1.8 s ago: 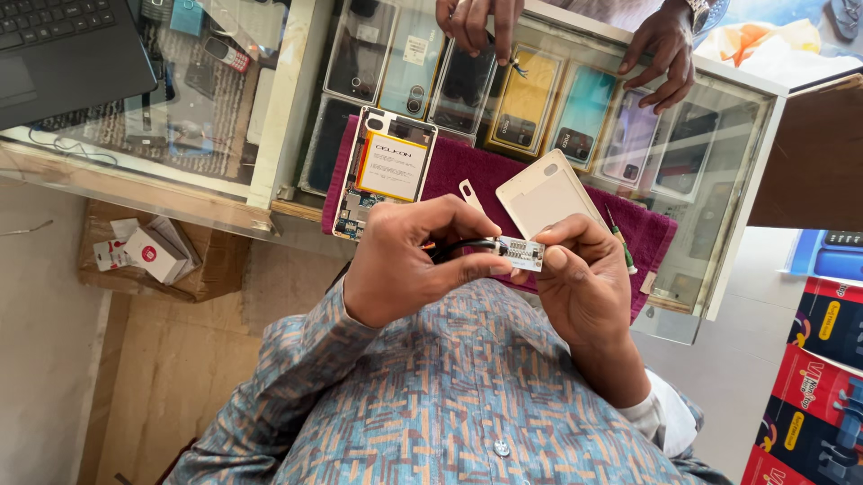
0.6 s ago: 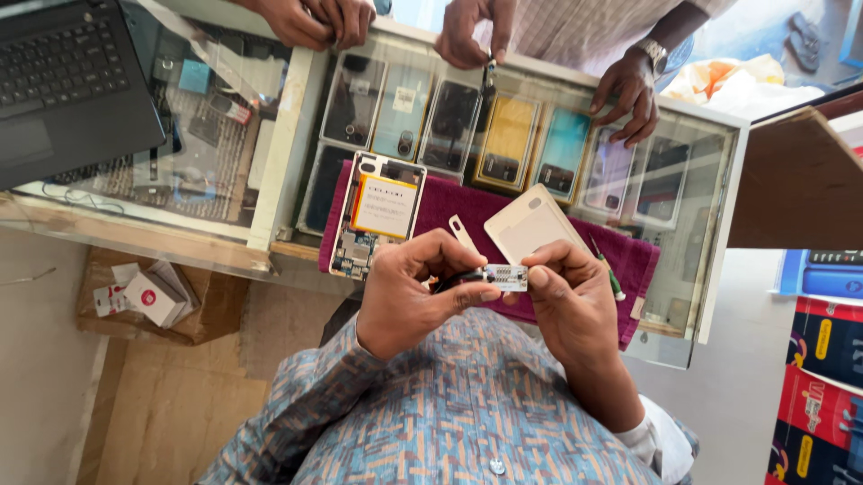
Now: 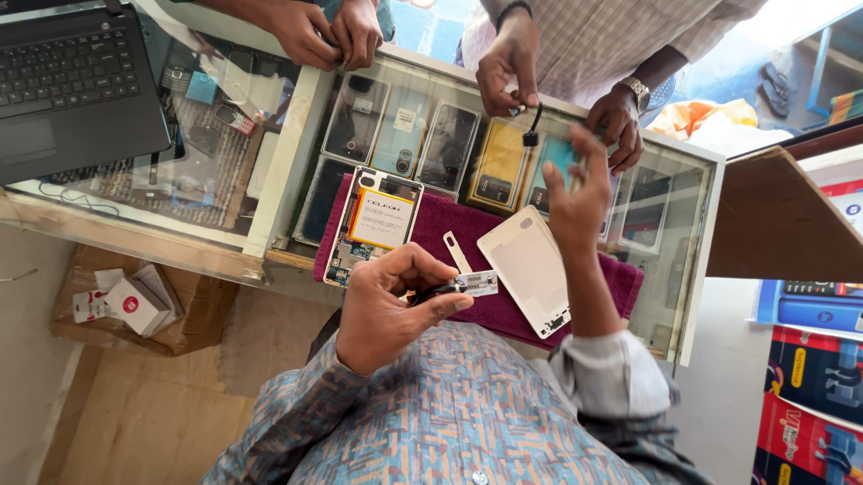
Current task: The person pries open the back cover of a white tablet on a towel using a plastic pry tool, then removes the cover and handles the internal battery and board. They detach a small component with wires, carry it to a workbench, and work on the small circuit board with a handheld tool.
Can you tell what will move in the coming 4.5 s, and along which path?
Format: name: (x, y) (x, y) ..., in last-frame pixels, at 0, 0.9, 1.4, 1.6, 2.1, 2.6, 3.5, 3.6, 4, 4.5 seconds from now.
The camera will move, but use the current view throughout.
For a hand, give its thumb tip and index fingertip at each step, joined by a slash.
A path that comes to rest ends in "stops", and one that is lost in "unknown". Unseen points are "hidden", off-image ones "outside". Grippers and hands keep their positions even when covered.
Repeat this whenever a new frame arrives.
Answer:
black cable with coloured wires: (529, 116) (563, 236) (545, 293) (529, 299) (522, 306) (519, 305) (516, 296) stops
left hand: (466, 301)/(450, 281) (450, 270)/(439, 242) (466, 278)/(466, 278) (484, 286)/(479, 287) (479, 292)/(486, 299) (480, 297)/(484, 299) (488, 294)/(487, 293) stops
right hand: (544, 162)/(569, 130) (564, 236)/(567, 227) (537, 291)/(548, 288) (526, 298)/(536, 292) (522, 311)/(523, 307) (519, 307)/(521, 307) (506, 303)/(513, 291) stops

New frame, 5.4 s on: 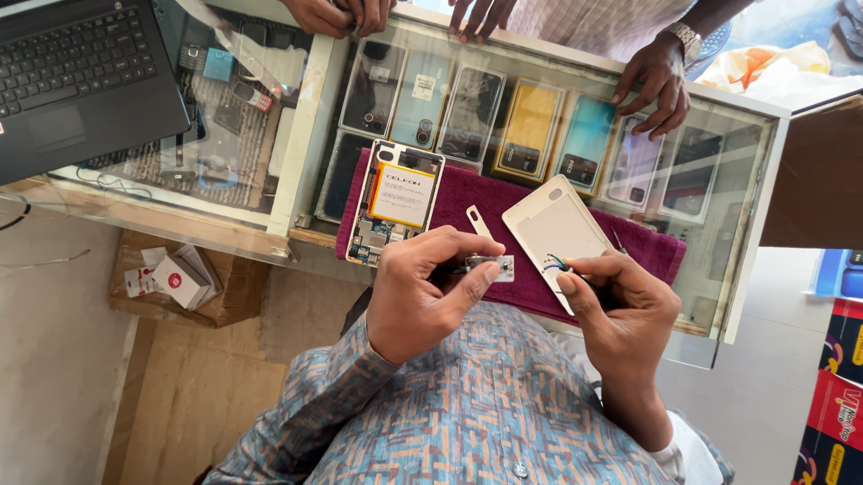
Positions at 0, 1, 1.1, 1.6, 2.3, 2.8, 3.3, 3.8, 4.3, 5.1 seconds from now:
black cable with coloured wires: (572, 269) (584, 287) (578, 291) (599, 286) (572, 266) (568, 261) (565, 264) stops
left hand: (492, 268)/(495, 250) (531, 321)/(535, 272) (534, 327)/(537, 277) (528, 316)/(533, 272) (496, 272)/(501, 234) (496, 266)/(505, 229) (497, 272)/(505, 235) stops
right hand: (562, 276)/(572, 266) (545, 306)/(551, 292) (544, 305)/(550, 310) (589, 295)/(568, 307) (566, 270)/(574, 252) (564, 264)/(573, 250) (558, 268)/(568, 253) (559, 270)/(569, 259) stops

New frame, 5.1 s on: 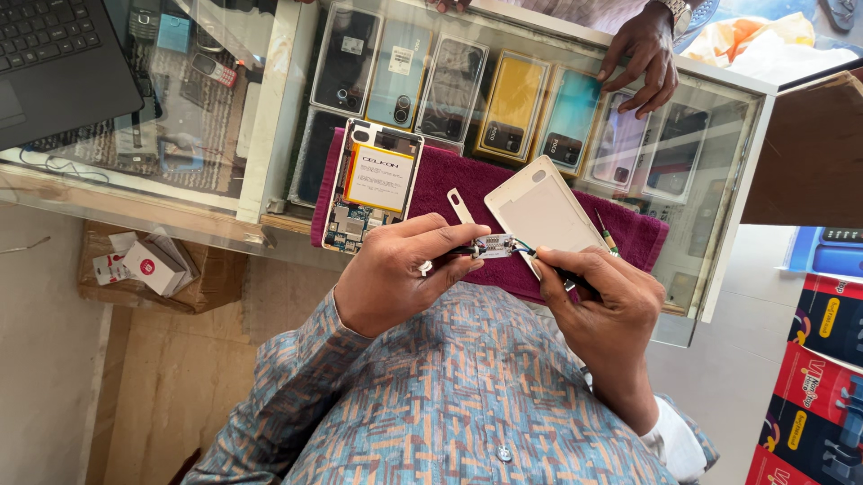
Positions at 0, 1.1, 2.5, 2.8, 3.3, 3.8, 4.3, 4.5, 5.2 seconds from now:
black cable with coloured wires: (545, 257) (538, 242) (538, 240) (539, 240) (540, 243) (542, 252) (552, 255) (535, 246) (500, 333)
left hand: (475, 265)/(485, 229) (475, 247)/(483, 211) (476, 242)/(483, 207) (475, 244)/(482, 206) (478, 247)/(483, 212) (474, 258)/(476, 222) (453, 266)/(453, 228) (418, 260)/(418, 220) (396, 289)/(418, 253)
right hand: (537, 261)/(547, 250) (529, 244)/(535, 236) (525, 240)/(531, 230) (527, 239)/(535, 228) (527, 243)/(536, 234) (530, 251)/(539, 243) (541, 250)/(556, 243) (526, 243)/(544, 235) (495, 330)/(516, 323)

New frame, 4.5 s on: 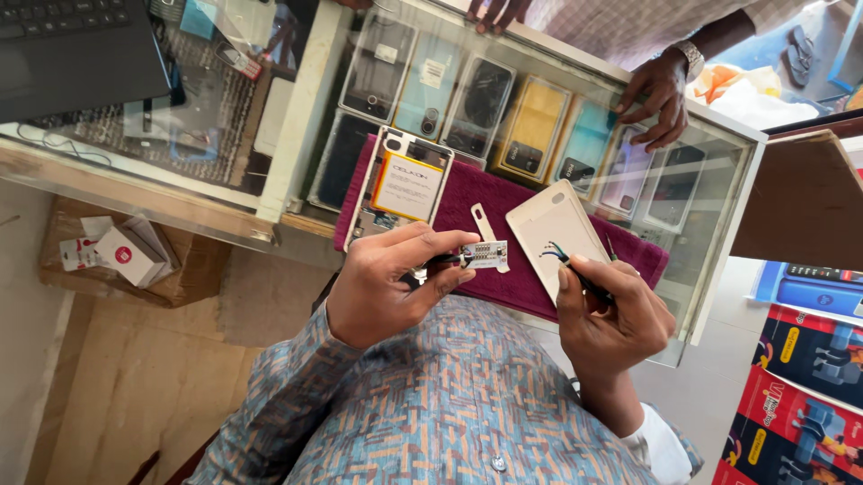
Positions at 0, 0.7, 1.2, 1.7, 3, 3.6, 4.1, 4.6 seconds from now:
black cable with coloured wires: (573, 268) (528, 348) outside outside outside outside outside outside
left hand: (466, 275)/(471, 237) (442, 302)/(468, 269) outside outside outside outside outside outside
right hand: (564, 264)/(583, 259) (525, 346)/(543, 340) outside outside outside outside outside outside

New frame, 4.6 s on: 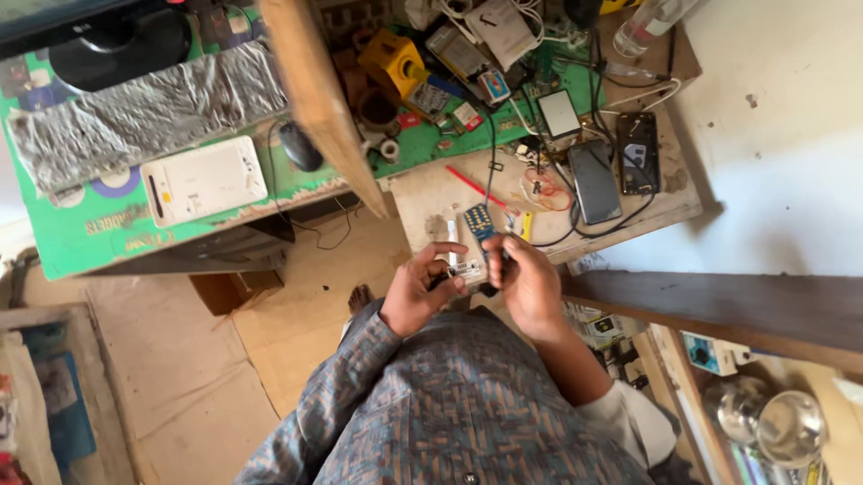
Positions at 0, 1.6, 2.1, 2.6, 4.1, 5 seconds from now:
black cable with coloured wires: (503, 260) (386, 304) (373, 309) (398, 288) (345, 311) (353, 314)
blue circuit board: (480, 225) (480, 225) (480, 225) (480, 225) (526, 206) (530, 213)
left hand: (459, 287)/(462, 254) (412, 311)/(411, 308) (401, 316)/(402, 313) (419, 295)/(410, 308) (371, 330)/(370, 328) (378, 330)/(376, 335)

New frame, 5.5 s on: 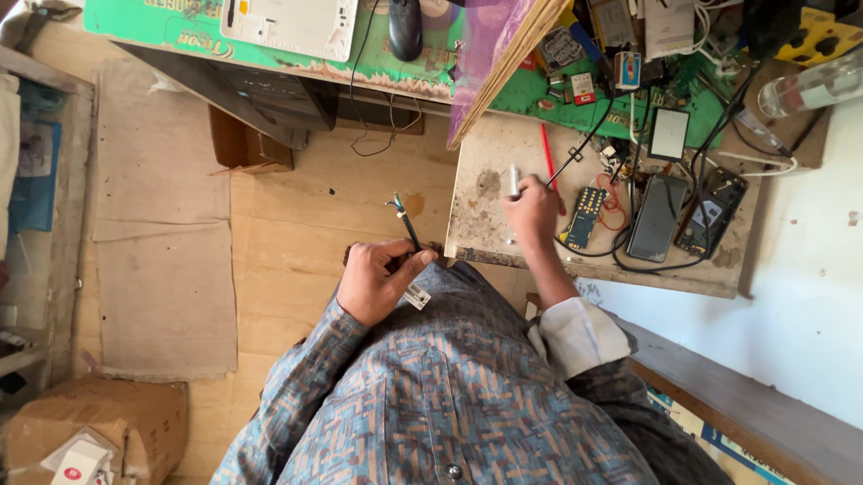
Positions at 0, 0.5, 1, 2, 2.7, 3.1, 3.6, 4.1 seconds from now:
black cable with coloured wires: (409, 228) (411, 226) (399, 221) (381, 226) (426, 207) (421, 211) (415, 249) (404, 265)
round flux tin: hidden hidden hidden hidden (476, 241) (464, 256) (446, 316) (437, 316)
left hand: (429, 255)/(415, 264) (432, 252)/(428, 252) (421, 248)/(419, 247) (395, 251)/(392, 269) (426, 228)/(429, 242) (419, 223)/(437, 251) (422, 250)/(439, 262) (421, 272)/(448, 278)
right hand: (509, 184)/(517, 181) (474, 180)/(479, 178) (428, 186)/(430, 184) (487, 21)/outside (468, 267)/(506, 195) (439, 288)/(471, 215) (458, 262)/(447, 231) (503, 197)/(515, 190)

